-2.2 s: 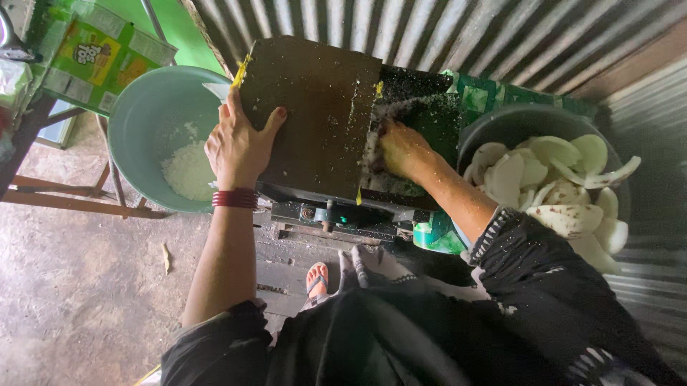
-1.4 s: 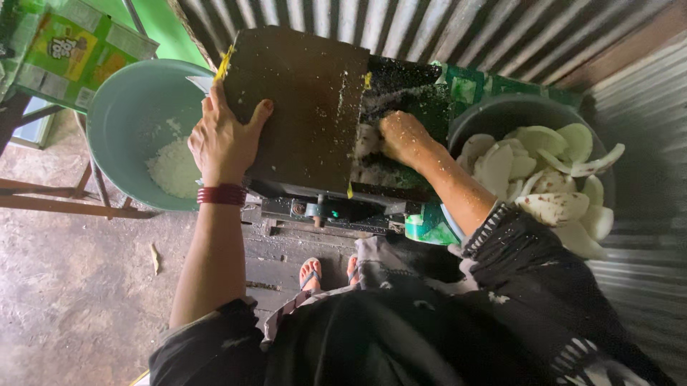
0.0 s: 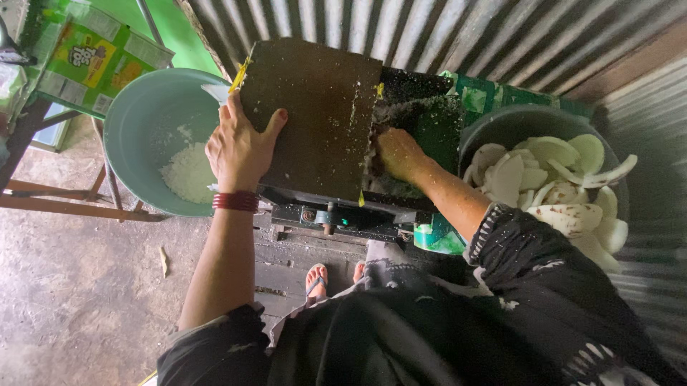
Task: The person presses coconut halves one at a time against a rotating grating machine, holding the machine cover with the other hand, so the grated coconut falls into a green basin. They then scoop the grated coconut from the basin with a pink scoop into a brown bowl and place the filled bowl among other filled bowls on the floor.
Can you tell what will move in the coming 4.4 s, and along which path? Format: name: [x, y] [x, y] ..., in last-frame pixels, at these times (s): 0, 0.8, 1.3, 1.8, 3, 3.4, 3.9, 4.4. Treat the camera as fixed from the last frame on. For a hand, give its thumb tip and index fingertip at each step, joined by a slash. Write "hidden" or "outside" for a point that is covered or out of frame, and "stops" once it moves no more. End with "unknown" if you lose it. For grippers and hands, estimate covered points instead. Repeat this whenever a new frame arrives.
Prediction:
white coconut piece: hidden hidden hidden [536, 247] [390, 122] [381, 129] [376, 133] [385, 138]
right hand: [379, 157]/[378, 150] [386, 156]/[389, 152] [384, 156]/[386, 155] [444, 111]/[436, 95] [405, 120]/[399, 103] [398, 146]/[390, 116] [390, 145]/[383, 115] [394, 158]/[401, 128]

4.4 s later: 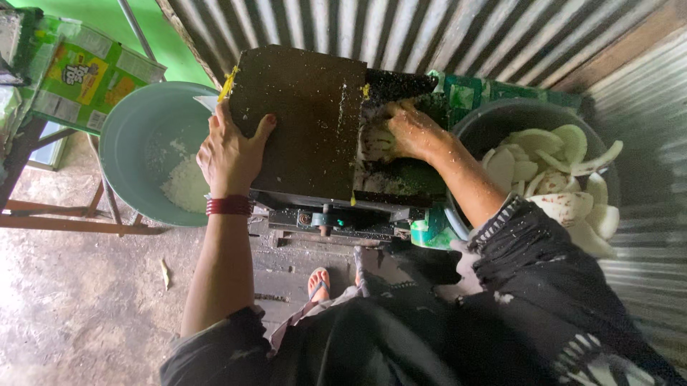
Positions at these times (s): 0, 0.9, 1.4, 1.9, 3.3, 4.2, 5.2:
white coconut piece: [378, 139] [385, 143] [373, 166] [381, 143] [368, 155] stops
right hand: [388, 159]/[393, 129] [395, 165]/[403, 135] [387, 183]/[390, 162] [387, 167]/[401, 149] [386, 160]/[385, 151] [386, 151]/[386, 138] [382, 142]/[383, 144]

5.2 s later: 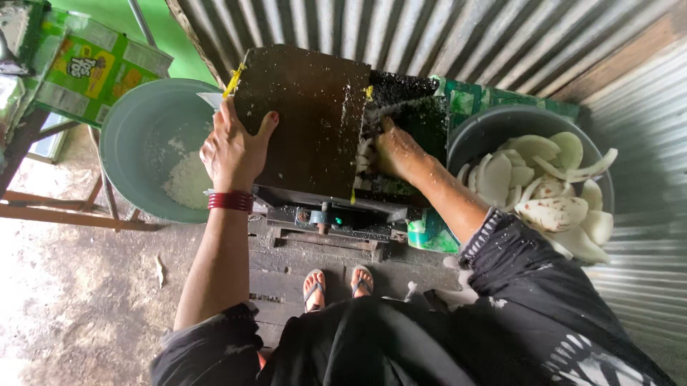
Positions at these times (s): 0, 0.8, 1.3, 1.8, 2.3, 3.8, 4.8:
white coconut piece: [495, 178] [495, 178] [495, 178] [495, 178] [495, 178] [490, 169] [376, 136]
right hand: [382, 145]/[383, 147] [375, 175]/[381, 161] [369, 169]/[374, 156] [389, 156]/[389, 155] [374, 168]/[379, 166] [482, 183]/[488, 166] [392, 155]/[389, 132]

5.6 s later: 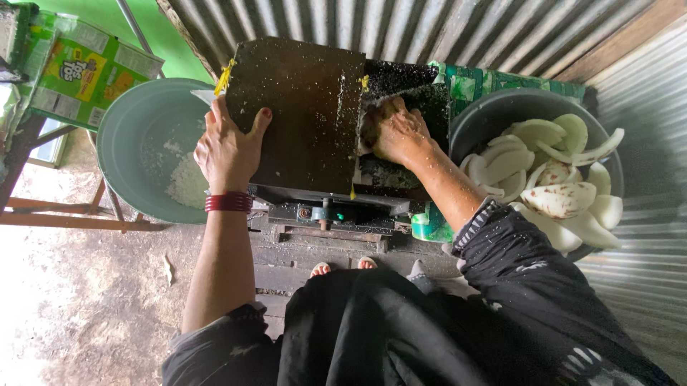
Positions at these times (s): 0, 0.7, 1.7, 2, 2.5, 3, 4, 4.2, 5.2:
white coconut piece: [372, 128] [375, 124] [371, 130] [373, 137] [372, 146] [368, 148] [384, 137] [382, 140] [364, 144]
left hand: [268, 112]/[220, 98] [270, 108]/[222, 96] [270, 109]/[223, 99] [269, 108]/[221, 98] [273, 112]/[225, 99] [274, 112]/[225, 99] [278, 108]/[230, 85] [281, 108]/[232, 83] [273, 112]/[226, 96]
right hand: [376, 142]/[374, 122] [393, 130]/[399, 129] [383, 137]/[387, 124] [390, 148]/[393, 136] [381, 155]/[383, 143] [376, 154]/[375, 146] [400, 145]/[403, 129] [388, 144]/[391, 134] [375, 149]/[376, 141]

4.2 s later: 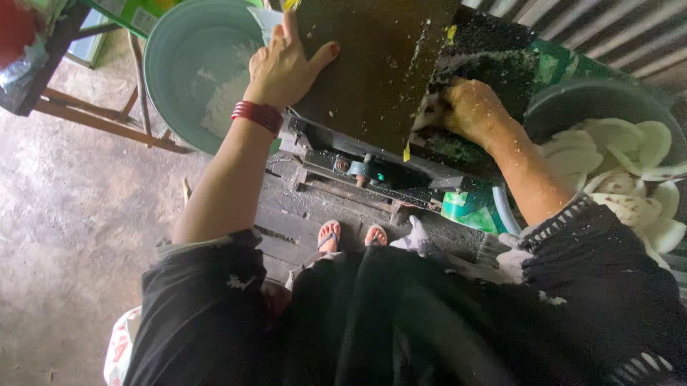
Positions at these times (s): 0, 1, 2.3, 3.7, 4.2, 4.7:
white coconut piece: [433, 108] [408, 109] hidden hidden hidden hidden
pink plastic scoop: hidden hidden hidden outside [29, 42] [91, 1]
large green basin: [213, 75] [213, 75] [213, 75] [265, 93] [264, 93] [274, 99]
left hand: [334, 49]/[287, 10] [325, 52]/[279, 23] [338, 51]/[290, 20] [241, 92]/[226, 67] [238, 123]/[234, 97] [236, 93]/[241, 61]
right hand: [435, 114]/[441, 105] [418, 117]/[422, 110] [438, 117]/[440, 117] [186, 100]/[181, 97] [71, 62]/[73, 44] [138, 59]/[144, 55]

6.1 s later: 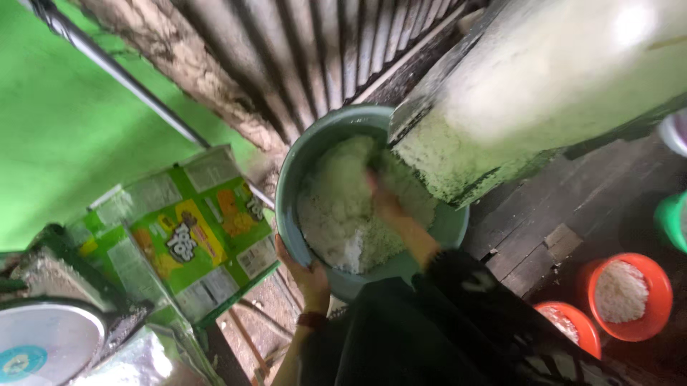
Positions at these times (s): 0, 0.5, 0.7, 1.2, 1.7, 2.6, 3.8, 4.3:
pink plastic scoop: [372, 178] [382, 213] [418, 172] [439, 162] [407, 173] [357, 189] [534, 347] outside
large green basin: [367, 204] [363, 201] [362, 202] [360, 203] [358, 201] [327, 195] hidden hidden
left hand: [312, 266]/[276, 235] [308, 260]/[272, 230] [306, 257]/[269, 228] [306, 256]/[263, 230] [303, 257]/[265, 228] [275, 237]/[235, 218] unknown
right hand: [381, 183]/[384, 181] [384, 227]/[388, 230] [414, 183]/[407, 194] [431, 154]/[430, 157] [455, 123]/[446, 128] [357, 224]/[364, 214] [507, 313]/[499, 305] outside

